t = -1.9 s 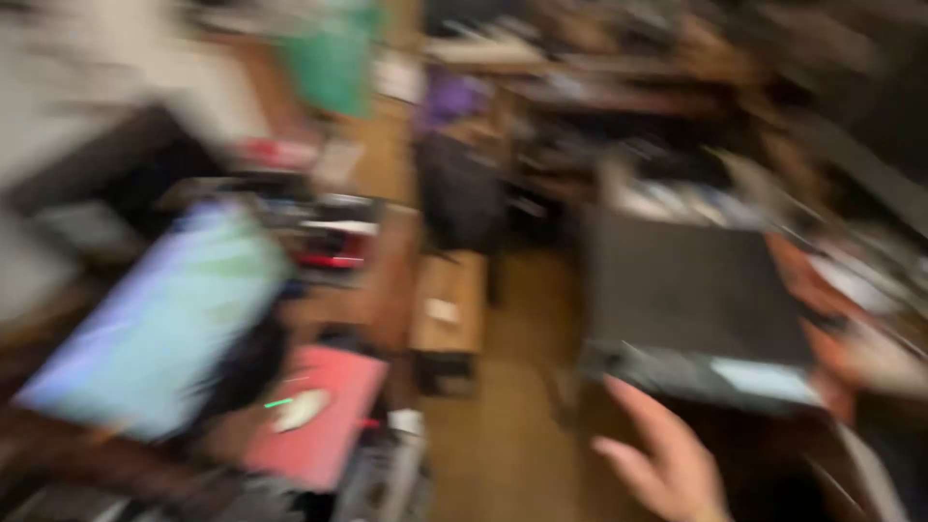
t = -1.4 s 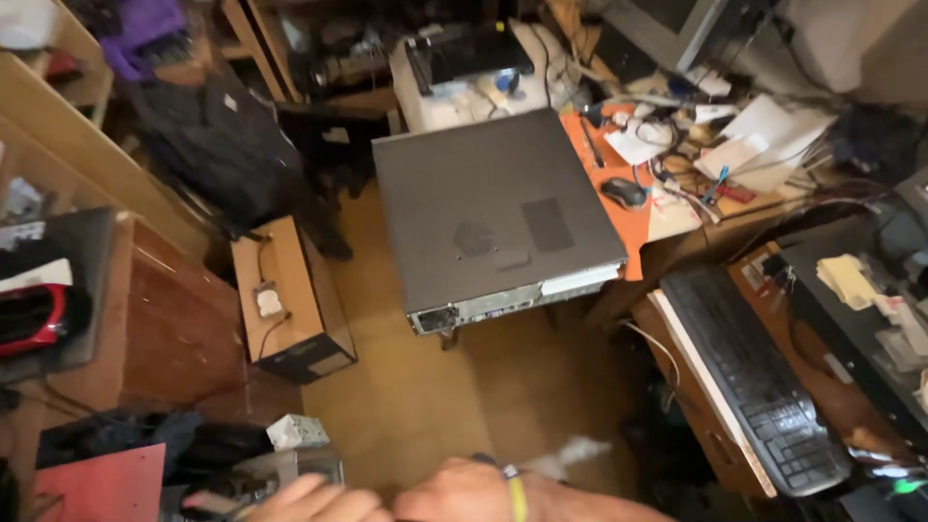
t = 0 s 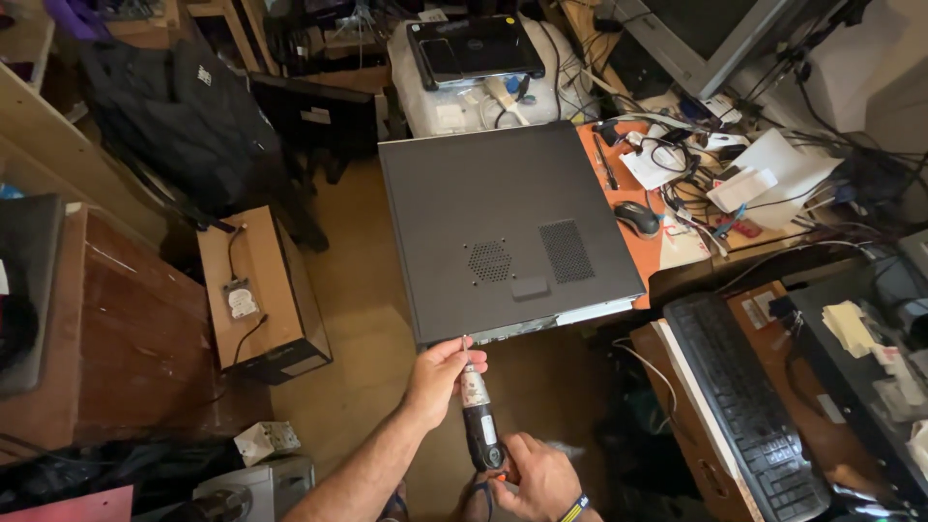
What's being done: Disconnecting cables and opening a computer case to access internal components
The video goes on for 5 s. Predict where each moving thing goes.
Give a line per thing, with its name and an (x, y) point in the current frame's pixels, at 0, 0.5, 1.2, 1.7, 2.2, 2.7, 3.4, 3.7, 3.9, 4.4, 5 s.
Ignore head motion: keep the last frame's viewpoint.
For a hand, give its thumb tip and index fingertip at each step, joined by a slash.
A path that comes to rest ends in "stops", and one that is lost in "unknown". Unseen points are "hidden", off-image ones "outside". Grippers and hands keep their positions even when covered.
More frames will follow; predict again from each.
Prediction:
black and orange electric screwdriver: (480, 431) (479, 428) (480, 428) (476, 423) (467, 372) (486, 417) (620, 415) (627, 403) (626, 399) (624, 392) (620, 389)
left hand: (465, 354)/(474, 340) (465, 349)/(476, 339) (466, 341)/(474, 339) (468, 336)/(471, 343) (454, 334)/(463, 347) (476, 337)/(477, 344) (585, 337)/(593, 344) (612, 328)/(615, 322) (612, 325)/(611, 315) (607, 319)/(607, 310) (600, 310)/(594, 306)
right hand: (488, 478)/(507, 456) (488, 473)/(508, 460) (493, 474)/(507, 457) (490, 462)/(505, 454) (552, 443)/(561, 444) (509, 452)/(519, 448) (633, 466)/(629, 434) (642, 449)/(643, 415) (643, 441)/(644, 409) (643, 434)/(643, 401) (641, 430)/(646, 419)

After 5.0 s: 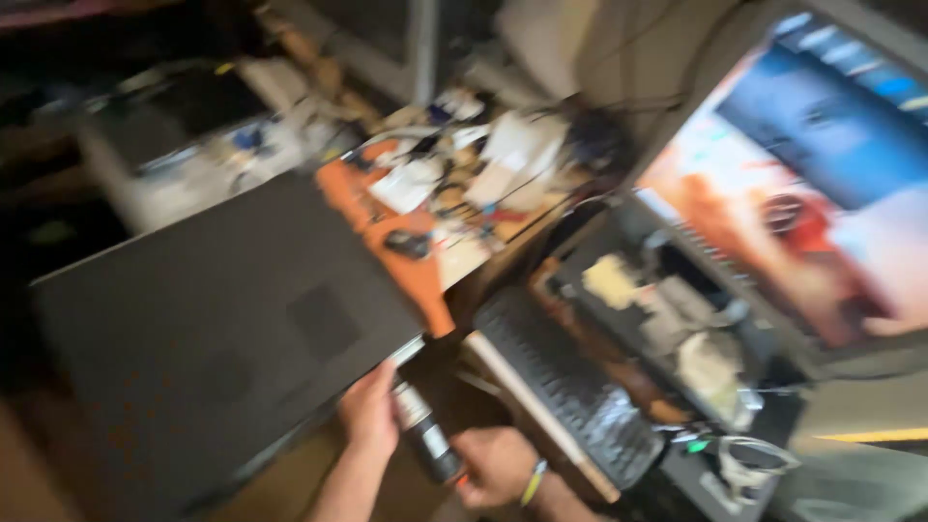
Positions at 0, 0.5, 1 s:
right hand: (455, 483)/(460, 465) (460, 460)/(458, 444) (459, 482)/(457, 449)

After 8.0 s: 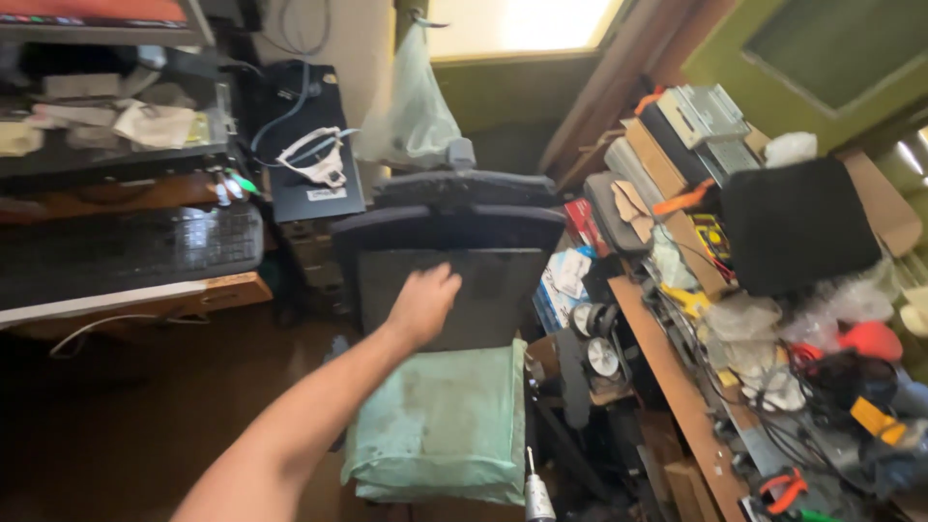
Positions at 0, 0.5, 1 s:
black vented computer side panel: (452, 297) (313, 338) hidden
left hand: (447, 302)/(451, 291) outside outside

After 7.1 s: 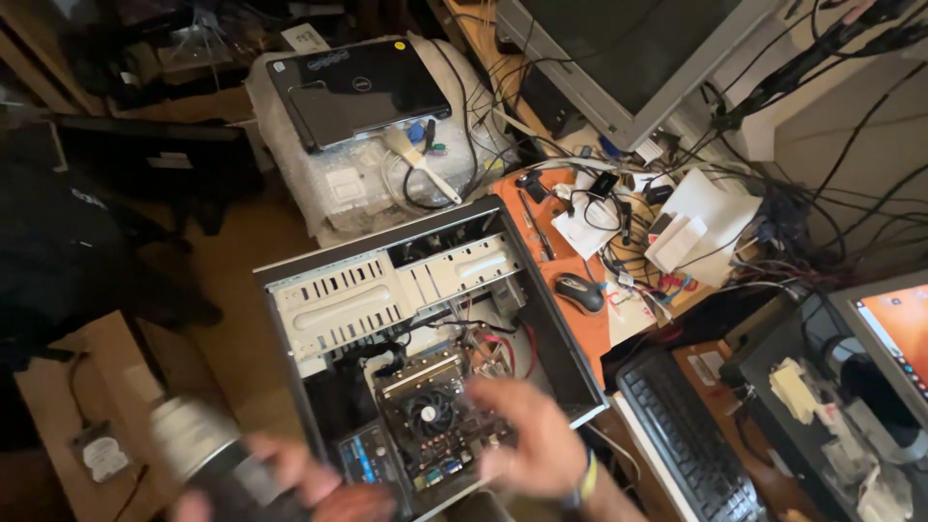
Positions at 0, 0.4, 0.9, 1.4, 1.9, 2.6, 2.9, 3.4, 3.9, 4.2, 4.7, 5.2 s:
black and orange electric screwdriver: (232, 476) (561, 351) (570, 234) (554, 234) (552, 233) (551, 235) (553, 230) (551, 237) (550, 238) (550, 237) (552, 238) (562, 232)
left hand: (222, 475)/(263, 458) (534, 371)/(544, 369) (511, 254)/(527, 236) (505, 258)/(523, 241) (503, 258)/(521, 241) (504, 257)/(521, 240) (498, 254)/(512, 249) (508, 269)/(512, 268) (509, 273)/(511, 273) (504, 273)/(508, 273) (507, 274)/(517, 271) (509, 271)/(515, 271)
right hand: (480, 462)/(466, 382) (599, 415)/(606, 366) (619, 266)/(609, 224) (600, 261)/(578, 218) (596, 259)/(575, 215) (592, 264)/(573, 222) (592, 260)/(574, 223) (589, 264)/(568, 227) (588, 262)/(568, 227) (587, 261)/(569, 226) (590, 263)/(573, 228) (601, 268)/(583, 208)

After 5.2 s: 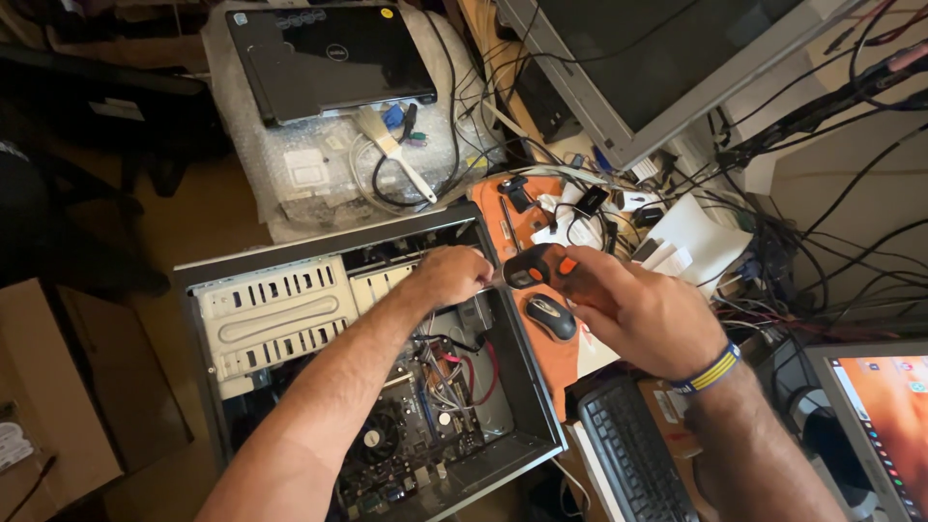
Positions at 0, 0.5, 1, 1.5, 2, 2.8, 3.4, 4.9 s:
black and orange electric screwdriver: (544, 268) (557, 266) (573, 272) (540, 245) (525, 234) (525, 235) (526, 236) (504, 217)
left hand: (483, 287)/(490, 286) (477, 284)/(491, 287) (487, 288)/(481, 295) (433, 225)/(444, 231) (454, 246)/(468, 240) (456, 253)/(477, 245) (459, 251)/(479, 244) (473, 250)/(478, 244)
right hand: (582, 315)/(571, 244) (602, 320)/(596, 249) (617, 327)/(622, 257) (580, 295)/(571, 243) (560, 285)/(554, 235) (560, 282)/(554, 235) (562, 282)/(557, 233) (544, 256)/(527, 216)

